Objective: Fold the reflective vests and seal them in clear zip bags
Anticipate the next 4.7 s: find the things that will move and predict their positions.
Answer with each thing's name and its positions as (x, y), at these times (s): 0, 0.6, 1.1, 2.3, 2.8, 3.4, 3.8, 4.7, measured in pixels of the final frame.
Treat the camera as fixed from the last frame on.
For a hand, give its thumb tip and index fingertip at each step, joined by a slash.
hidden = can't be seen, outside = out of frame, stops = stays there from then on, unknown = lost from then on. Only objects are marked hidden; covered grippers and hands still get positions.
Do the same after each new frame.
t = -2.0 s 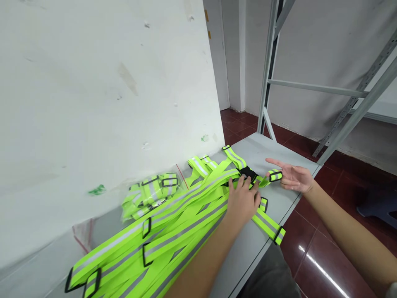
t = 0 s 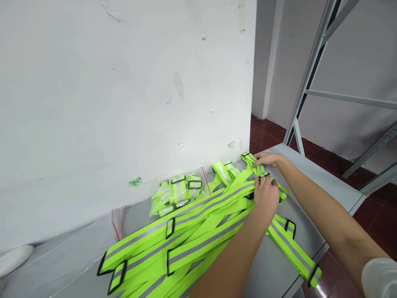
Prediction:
neon yellow reflective strap vest: (208, 204) (207, 206) (209, 205) (209, 213) (201, 248) (179, 264) (161, 297) outside
left hand: (278, 187)/(275, 182) (275, 189)/(273, 182) (275, 191)/(272, 192) (248, 203)/(242, 174) (127, 281)/(164, 226) outside outside/(128, 276) outside/(140, 295)
right hand: (250, 168)/(252, 164) (271, 169)/(269, 162) (290, 196)/(281, 196) (294, 182)/(289, 177) (276, 242)/(269, 244) (234, 237)/(225, 238) (221, 269)/(205, 275) (171, 277)/(127, 295)

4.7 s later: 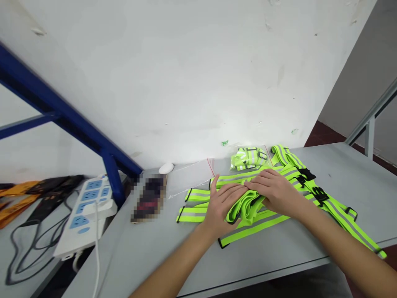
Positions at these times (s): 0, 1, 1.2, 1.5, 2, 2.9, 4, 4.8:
neon yellow reflective strap vest: (248, 205) (238, 201) (237, 199) (239, 191) (244, 193) (251, 177) (251, 172) (248, 180)
left hand: (246, 209)/(250, 190) (242, 203)/(239, 200) (233, 203)/(237, 180) (239, 219)/(248, 195) (208, 204)/(220, 185) (205, 176)/(201, 183) (194, 171)/(192, 177) (203, 171)/(188, 159)
right hand: (262, 191)/(244, 187) (249, 199)/(246, 202) (241, 198)/(238, 194) (240, 178)/(233, 174) (258, 168)/(253, 165) (281, 158)/(278, 159) (283, 160)/(282, 157) (264, 164)/(271, 156)

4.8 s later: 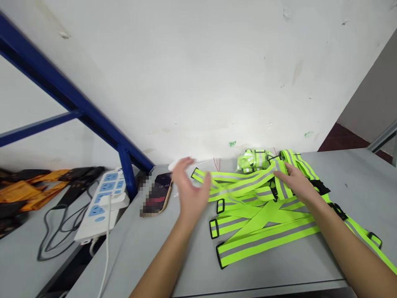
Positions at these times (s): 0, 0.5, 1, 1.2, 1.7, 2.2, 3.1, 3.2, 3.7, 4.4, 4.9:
neon yellow reflective strap vest: (254, 184) (263, 185) (259, 216) (255, 214) (262, 206) (262, 211) (232, 209) (233, 215) (243, 215) (234, 208) (222, 226)
left hand: (209, 173)/(194, 160) (264, 201)/(260, 179) (203, 175)/(212, 175) (189, 175)/(201, 168) (264, 225)/(259, 173) (215, 158)/(228, 154) (242, 233)/(236, 201) (241, 234)/(239, 210) (245, 222)/(245, 209) (235, 208)/(234, 187) (208, 180)/(216, 173)
right hand: (273, 169)/(281, 160) (276, 180)/(270, 169) (283, 256)/(271, 245) (281, 253)/(271, 243) (283, 205)/(268, 204) (288, 279)/(274, 266) (242, 229)/(238, 225) (242, 227)/(239, 217) (260, 225)/(246, 211) (251, 210)/(238, 201) (236, 240)/(230, 240)

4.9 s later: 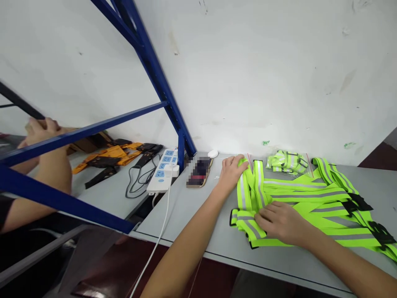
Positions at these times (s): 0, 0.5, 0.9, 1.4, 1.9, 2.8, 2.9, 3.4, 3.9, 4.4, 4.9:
neon yellow reflective strap vest: (250, 207) (252, 201) (261, 181) (258, 179) (263, 176) (281, 159) (286, 157) (255, 209) (254, 210) (269, 189) (271, 180)
left hand: (241, 168)/(248, 163) (240, 169)/(248, 167) (261, 192)/(262, 179) (271, 202)/(272, 189) (270, 204)/(271, 190) (255, 187)/(249, 180) (250, 181)/(247, 178) (230, 166)/(238, 159) (235, 179)/(243, 160) (267, 220)/(280, 202) (276, 199)/(275, 196)
right hand: (264, 220)/(258, 219) (261, 222)/(263, 216) (263, 186)/(261, 183) (255, 177)/(260, 176) (261, 173)/(265, 170) (283, 155)/(284, 153) (291, 151)/(292, 152) (268, 232)/(276, 225) (261, 234)/(269, 225) (274, 187)/(271, 181) (272, 187)/(271, 182)

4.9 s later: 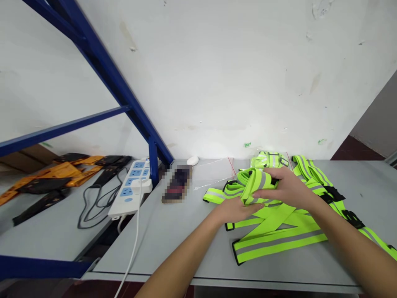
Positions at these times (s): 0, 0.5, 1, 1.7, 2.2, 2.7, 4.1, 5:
neon yellow reflective strap vest: (254, 186) (248, 214) (246, 210) (247, 193) (248, 191) (261, 180) (265, 191) (259, 184)
left hand: (261, 205)/(261, 201) (251, 201)/(256, 202) (235, 183)/(250, 179) (251, 227)/(257, 212) (252, 200)/(253, 187) (260, 174)/(261, 169) (259, 181)/(267, 192) (269, 189)/(267, 182)
right hand: (254, 196)/(254, 189) (253, 232)/(259, 219) (251, 228)/(260, 216) (251, 216)/(260, 205) (252, 200)/(254, 185) (268, 183)/(278, 162) (268, 205)/(265, 204) (264, 196)/(263, 197)

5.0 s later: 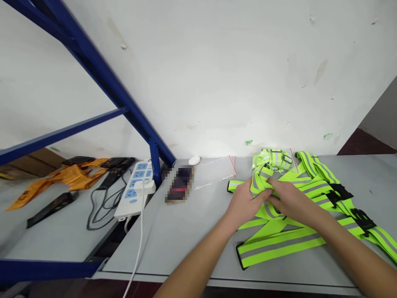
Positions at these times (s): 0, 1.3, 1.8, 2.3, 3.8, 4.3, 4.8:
neon yellow reflective strap vest: (262, 184) (261, 215) (265, 191) (269, 196) (254, 184) (239, 192) (242, 187)
left hand: (272, 190)/(270, 181) (260, 191)/(266, 208) (263, 187)/(260, 182) (266, 183)/(263, 181) (253, 176)/(248, 170) unknown
right hand: (267, 195)/(266, 197) (265, 206)/(263, 183) (263, 191)/(267, 184) (283, 168)/(269, 172) (264, 182)/(267, 179) (250, 209)/(244, 195) (255, 205)/(246, 204)

